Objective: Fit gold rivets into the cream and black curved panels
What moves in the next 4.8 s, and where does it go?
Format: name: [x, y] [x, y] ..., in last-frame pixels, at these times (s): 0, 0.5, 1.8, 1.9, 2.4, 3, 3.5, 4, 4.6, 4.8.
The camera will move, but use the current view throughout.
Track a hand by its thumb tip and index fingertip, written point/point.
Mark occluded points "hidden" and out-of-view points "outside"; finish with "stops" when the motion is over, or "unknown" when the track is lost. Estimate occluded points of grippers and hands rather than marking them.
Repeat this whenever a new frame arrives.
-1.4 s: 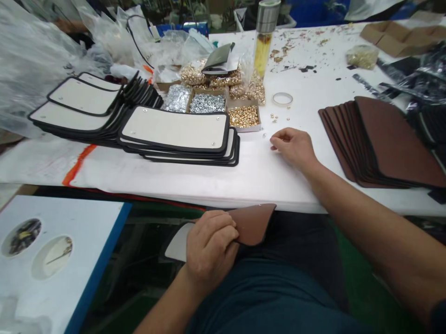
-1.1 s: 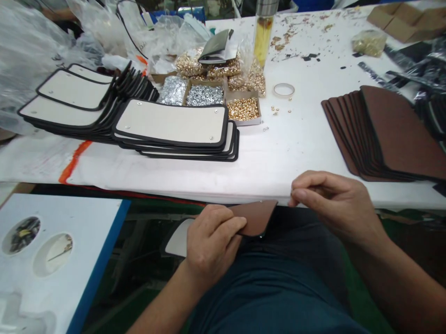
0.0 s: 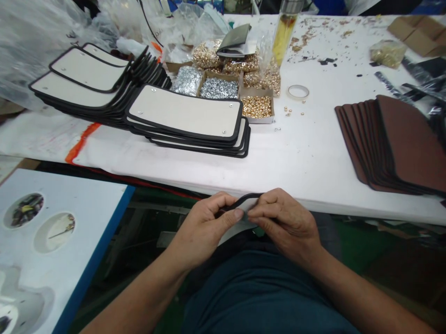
cream and brown curved panel with black edging: [233, 221] [232, 218] [245, 217] [239, 205] [250, 216] [261, 214] [272, 211] [286, 213] [295, 199] [290, 191]
small metal rivet: [256, 214] [249, 215] [268, 209] [287, 194] [302, 214] [303, 223] hidden hidden hidden [337, 181]
small metal rivet: hidden hidden hidden hidden hidden [282, 129] [276, 248] [275, 250] [260, 236] [255, 231]
left hand: [246, 211]/[249, 216] [247, 213]/[252, 217] [229, 223]/[233, 215] [211, 216]/[211, 207] [219, 208]/[213, 201] [212, 223]/[211, 220] [230, 227]/[237, 226] [237, 234]/[252, 231] [248, 231]/[258, 229] [252, 227]/[259, 230]
right hand: [253, 216]/[247, 216] [252, 216]/[250, 218] [272, 212]/[276, 212] [290, 191]/[294, 193] [290, 131]/[287, 128] [284, 128]/[285, 132] [283, 247]/[280, 248] [283, 252]/[278, 253] [268, 233]/[265, 237] [262, 228]/[259, 231]

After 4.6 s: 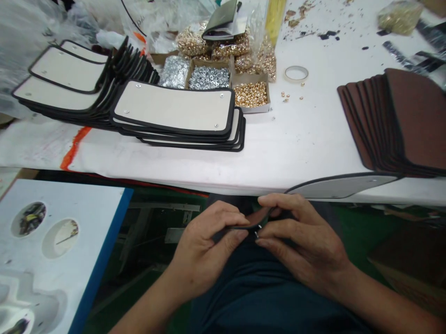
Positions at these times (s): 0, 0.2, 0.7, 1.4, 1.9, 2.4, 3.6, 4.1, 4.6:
cream and brown curved panel with black edging: [293, 195] [287, 187] [283, 185] [289, 194] [287, 203] [289, 205] [280, 217] [245, 189] [206, 206]
small metal rivet: hidden [337, 173] [329, 180] hidden hidden hidden hidden hidden hidden
small metal rivet: [256, 236] [251, 230] [249, 229] hidden hidden hidden [259, 232] hidden hidden
left hand: [244, 231]/[253, 229] [247, 227]/[255, 229] [245, 227]/[252, 232] [246, 232]/[253, 226] [246, 243]/[253, 242] [239, 237]/[257, 232] [251, 240]/[266, 238] unknown
right hand: [264, 232]/[261, 237] [258, 227]/[255, 230] [257, 226]/[253, 230] [253, 223]/[253, 223] [268, 231]/[262, 231] [266, 231]/[264, 227] [264, 237]/[267, 239] [279, 175]/[284, 189] [270, 111]/[273, 110]

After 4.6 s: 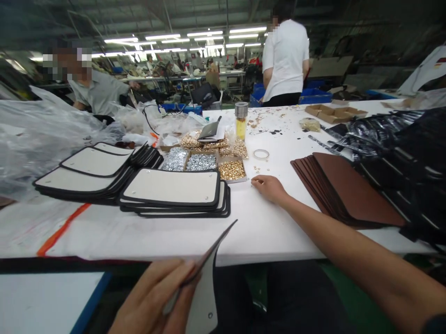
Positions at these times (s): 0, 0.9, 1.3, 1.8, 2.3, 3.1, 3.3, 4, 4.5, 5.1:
cream and brown curved panel with black edging: [203, 288] [226, 265] [227, 264] [219, 300] [217, 304] [223, 292] [224, 283] [234, 282] [235, 284] [240, 288]
small metal rivet: hidden [235, 236] [236, 236] hidden hidden hidden hidden hidden [248, 261] [249, 256]
small metal rivet: hidden [267, 246] [255, 256] [235, 274] [229, 279] [233, 276] [233, 276] hidden hidden hidden
left hand: [191, 280]/[199, 263] [228, 285]/[227, 288] [224, 286]/[232, 282] [227, 279]/[232, 275] [228, 276]/[234, 268] [229, 278]/[237, 273] [228, 279]/[235, 276] [230, 295]/[235, 287] [232, 320]/[240, 316] [238, 327]/[243, 325]
right hand: [251, 183]/[253, 181] [266, 247]/[269, 242] [261, 293]/[266, 293] [238, 286]/[237, 284] [230, 281]/[230, 281] [233, 275]/[240, 263] [234, 274]/[233, 242] [237, 287]/[237, 287] [251, 296]/[243, 305] [263, 312]/[253, 312]

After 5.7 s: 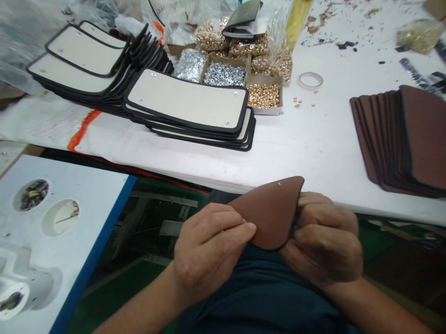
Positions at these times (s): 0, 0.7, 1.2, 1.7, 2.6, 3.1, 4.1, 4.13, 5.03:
small metal rivet: [279, 184] hidden hidden [286, 189] [286, 194] hidden hidden hidden [287, 186]
left hand: [243, 233]/[257, 230] [252, 223]/[262, 209] [245, 224]/[263, 209] [250, 234]/[259, 235] [249, 228]/[265, 226] [251, 231]/[268, 230] [254, 235]/[269, 233] [253, 235]/[268, 234] [255, 223]/[265, 215]
right hand: [267, 229]/[280, 243] [259, 215]/[257, 216] [261, 210]/[271, 198] [281, 228]/[272, 229] [275, 226]/[274, 226] [282, 229]/[273, 226] [273, 236]/[275, 232] [274, 237]/[275, 232] [265, 225]/[262, 219]

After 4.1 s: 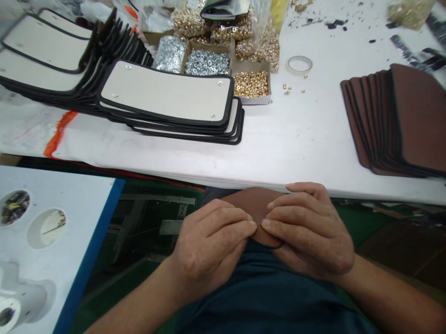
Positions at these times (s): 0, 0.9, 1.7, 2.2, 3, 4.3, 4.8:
cream and brown curved panel with black edging: [252, 206] [253, 198] [241, 196] [241, 197] [239, 201] [245, 200] [234, 197]
left hand: [243, 233]/[257, 231] [243, 221]/[253, 211] [235, 210]/[245, 202] [235, 214]/[250, 203] [235, 230]/[243, 228] [229, 217]/[238, 213] [227, 212]/[236, 200]
right hand: [264, 232]/[265, 229] [254, 222]/[251, 216] [244, 204]/[246, 210] [248, 203]/[248, 194] [255, 220]/[252, 219] [255, 207]/[269, 216] [241, 208]/[233, 206]

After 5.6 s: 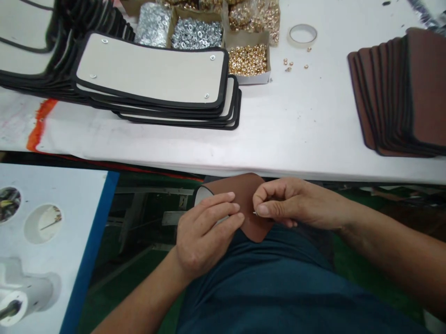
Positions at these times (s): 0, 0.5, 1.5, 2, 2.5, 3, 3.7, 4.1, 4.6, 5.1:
cream and brown curved panel with black edging: [240, 197] [240, 196] [241, 193] [241, 191] [240, 191] [244, 182] [247, 193] [222, 198] [209, 222] [197, 266]
small metal rivet: hidden hidden hidden hidden hidden hidden hidden hidden [230, 261] [191, 311]
small metal rivet: [255, 213] [250, 216] [246, 207] [247, 202] [248, 198] [249, 202] [250, 207] [230, 208] [216, 210] hidden
left hand: [235, 219]/[245, 221] [236, 221]/[247, 222] [232, 213]/[243, 212] [232, 211]/[245, 209] [239, 200]/[247, 197] [244, 185]/[251, 183] [234, 209]/[247, 207] [217, 213]/[212, 213] [229, 224]/[222, 199] [191, 239]/[201, 210]
right hand: [255, 218]/[262, 218] [250, 224]/[258, 224] [253, 242]/[250, 209] [260, 215]/[248, 211] [256, 203]/[250, 202] [257, 184]/[250, 186] [257, 223]/[252, 208] [235, 208]/[232, 214] [217, 214]/[220, 214] [221, 225]/[224, 228]

